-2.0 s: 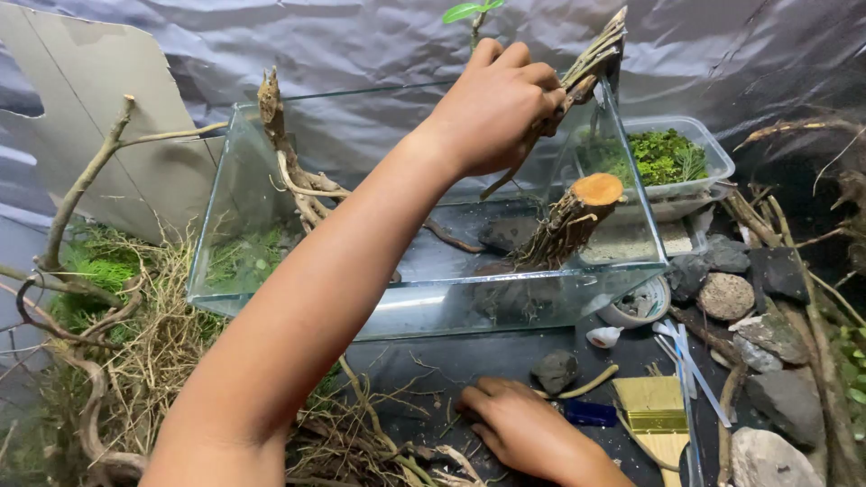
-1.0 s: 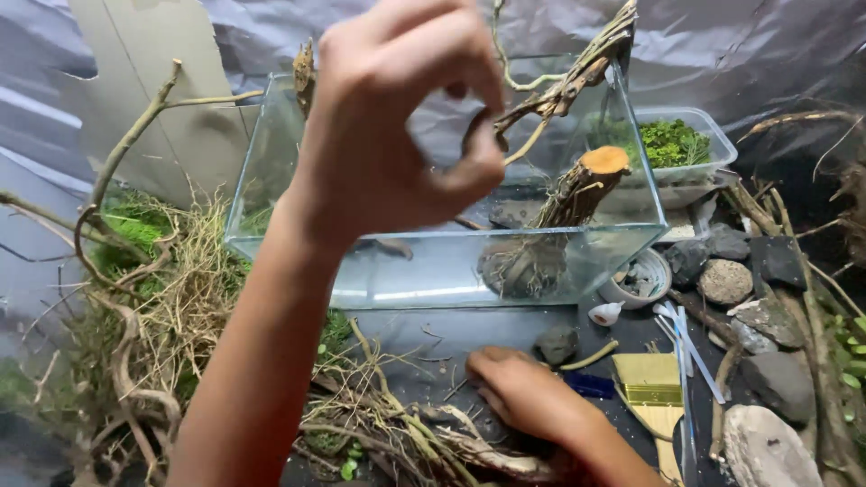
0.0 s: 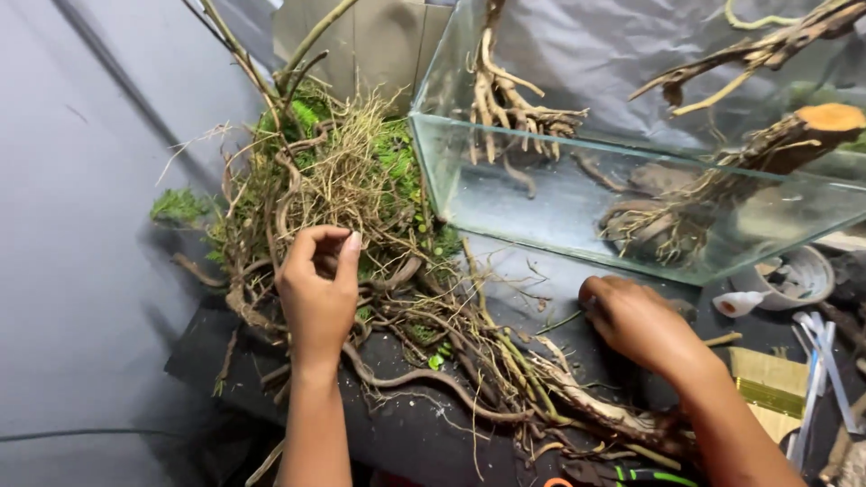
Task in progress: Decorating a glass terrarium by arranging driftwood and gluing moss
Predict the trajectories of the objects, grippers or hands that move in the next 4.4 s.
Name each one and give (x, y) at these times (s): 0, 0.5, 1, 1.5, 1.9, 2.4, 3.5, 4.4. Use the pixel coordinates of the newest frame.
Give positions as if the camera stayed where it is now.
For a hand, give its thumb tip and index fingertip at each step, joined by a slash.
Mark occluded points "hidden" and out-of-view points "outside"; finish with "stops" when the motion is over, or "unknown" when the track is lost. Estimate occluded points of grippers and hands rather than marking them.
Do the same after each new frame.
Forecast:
thin wiry root twig: hidden (483, 274) (466, 264) (463, 271) (464, 265) (467, 254) (503, 237) (494, 206)
left hand: (354, 239)/(343, 236) (337, 239)/(336, 233) (333, 237)/(337, 224) (424, 253)/(424, 251) (409, 249)/(418, 241) (452, 260)/(461, 257) (278, 166)/(274, 163) (384, 211)/(389, 194)
right hand: (594, 320)/(589, 306) (507, 294)/(498, 273) (485, 269)/(488, 261) (489, 280)/(492, 273) (477, 294)/(488, 240) (482, 253)/(480, 244) (542, 257)/(533, 243) (538, 202)/(534, 184)

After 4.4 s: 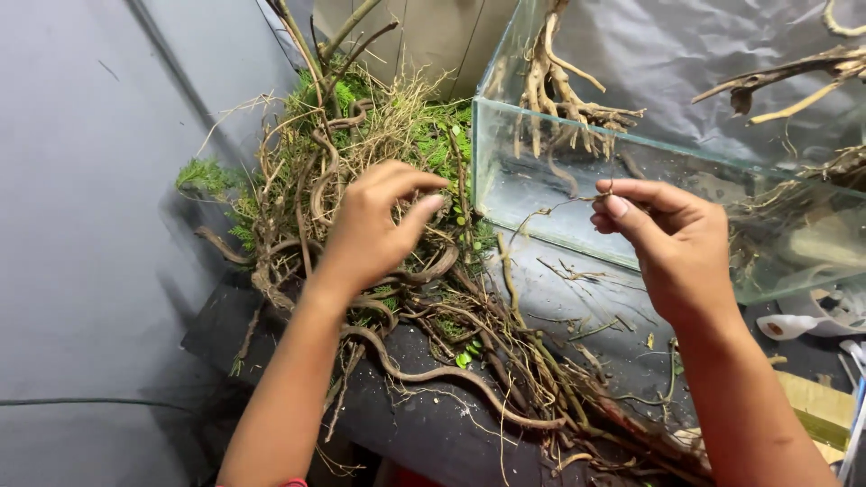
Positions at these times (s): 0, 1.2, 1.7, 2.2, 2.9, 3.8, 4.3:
thin wiry root twig: (558, 206) (601, 166) (594, 254) (758, 147) outside outside outside
left hand: (440, 202)/(446, 184) (493, 222)/(509, 212) (562, 248)/(599, 205) (760, 100)/outside outside outside/(857, 52) (858, 46)/(856, 53)
right hand: (610, 206)/(604, 187) (660, 196)/(645, 185) (592, 275)/(590, 257) unknown

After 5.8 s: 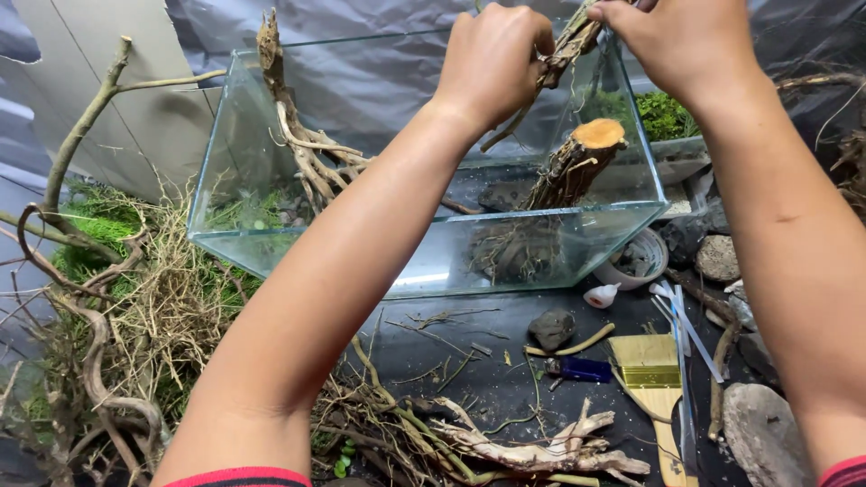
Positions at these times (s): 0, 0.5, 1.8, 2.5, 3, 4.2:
left hand: (526, 59)/(547, 55) (525, 46)/(537, 36) (523, 58)/(546, 48) outside/(487, 18) (557, 71)/(573, 56) (541, 68)/(561, 70)
right hand: (594, 6)/(630, 21) (602, 11)/(610, 10) (596, 25)/(605, 20) (592, 27)/(610, 11) (592, 28)/(612, 9) (597, 15)/(625, 14)

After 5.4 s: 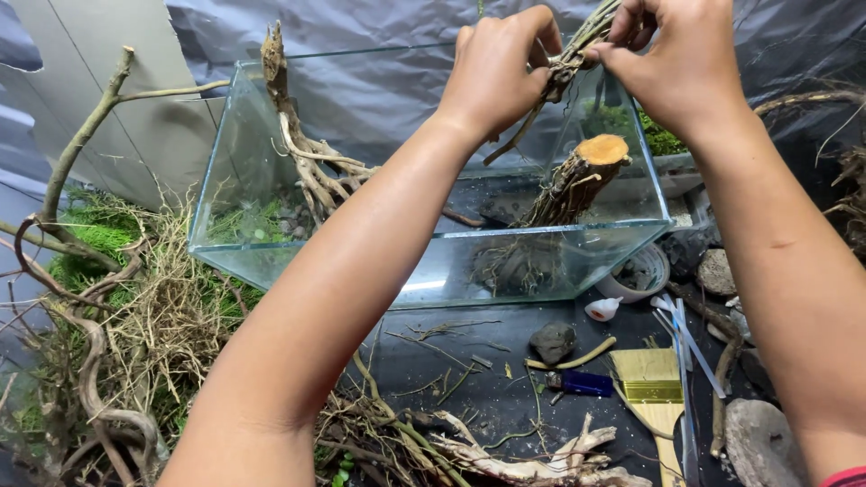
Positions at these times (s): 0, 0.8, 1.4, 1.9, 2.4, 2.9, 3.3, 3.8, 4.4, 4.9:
thin wiry root twig: (576, 57) (578, 56) (580, 54) (586, 53) (594, 46) (601, 35) (596, 43) (598, 42) (597, 39) (603, 37)
left hand: (529, 72)/(552, 55) (528, 72)/(551, 54) (528, 71)/(551, 52) (512, 55)/(542, 43) (555, 86)/(572, 76) (549, 90)/(569, 74) (546, 93)/(573, 70) (546, 103)/(571, 76) (546, 104)/(575, 68) (544, 101)/(581, 64)
right hand: (589, 49)/(618, 48) (587, 50)/(621, 46) (593, 53)/(623, 45) (590, 49)/(625, 44) (596, 52)/(627, 29) (611, 33)/(615, 27) (596, 50)/(617, 31) (597, 48)/(623, 13) (600, 43)/(623, 9) (789, 90)/(800, 80)

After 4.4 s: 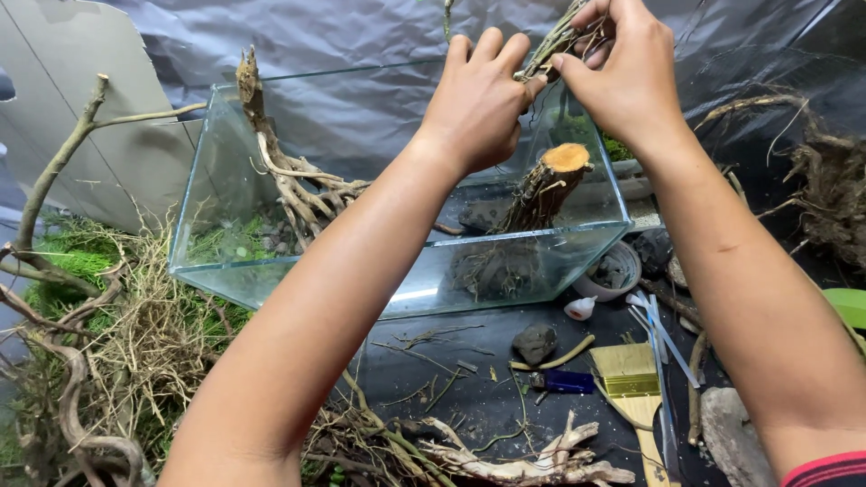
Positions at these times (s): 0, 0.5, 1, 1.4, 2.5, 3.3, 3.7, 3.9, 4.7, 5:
small white glue bottle: (579, 308) (579, 308) (579, 308) (581, 308) (681, 181) (603, 37) (594, 30) (592, 28) (589, 31) (599, 39)
right hand: (558, 61)/(576, 29) (724, 101)/(733, 92) (588, 323)/(603, 283) (581, 321)/(588, 300) (667, 187)/(672, 164) (587, 44)/(592, 30) (583, 37)/(599, 44) (580, 38)/(589, 35) (577, 39)/(583, 38) (585, 46)/(588, 33)

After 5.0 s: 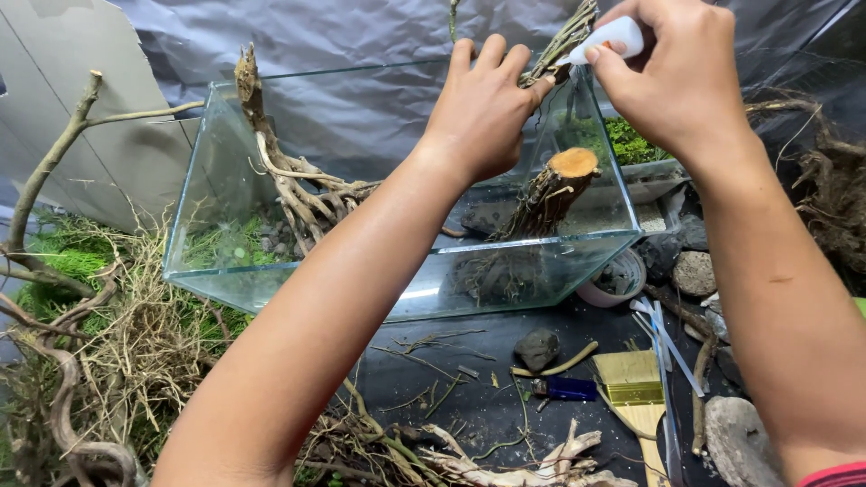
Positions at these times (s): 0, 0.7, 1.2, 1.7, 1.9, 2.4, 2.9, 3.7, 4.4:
small white glue bottle: (610, 41) (632, 48) (578, 43) (574, 45) (575, 43) (575, 41) (575, 40) (756, 99) (698, 76)
thin wiry root twig: (559, 58) (575, 48) (550, 68) (548, 70) (547, 69) (548, 69) (547, 69) (592, 37) (595, 39)
left hand: (511, 122)/(549, 79) (512, 124)/(548, 78) (512, 123)/(551, 75) (510, 122)/(549, 76) (509, 120)/(549, 77) (513, 116)/(523, 105) (513, 121)/(546, 80) stops
right hand: (594, 48)/(598, 34) (604, 61)/(612, 28) (570, 58)/(575, 46) (566, 57)/(572, 39) (566, 57)/(571, 38) (566, 58)/(570, 40) (566, 59)/(569, 36) (736, 103)/(765, 57) (679, 91)/(705, 39)

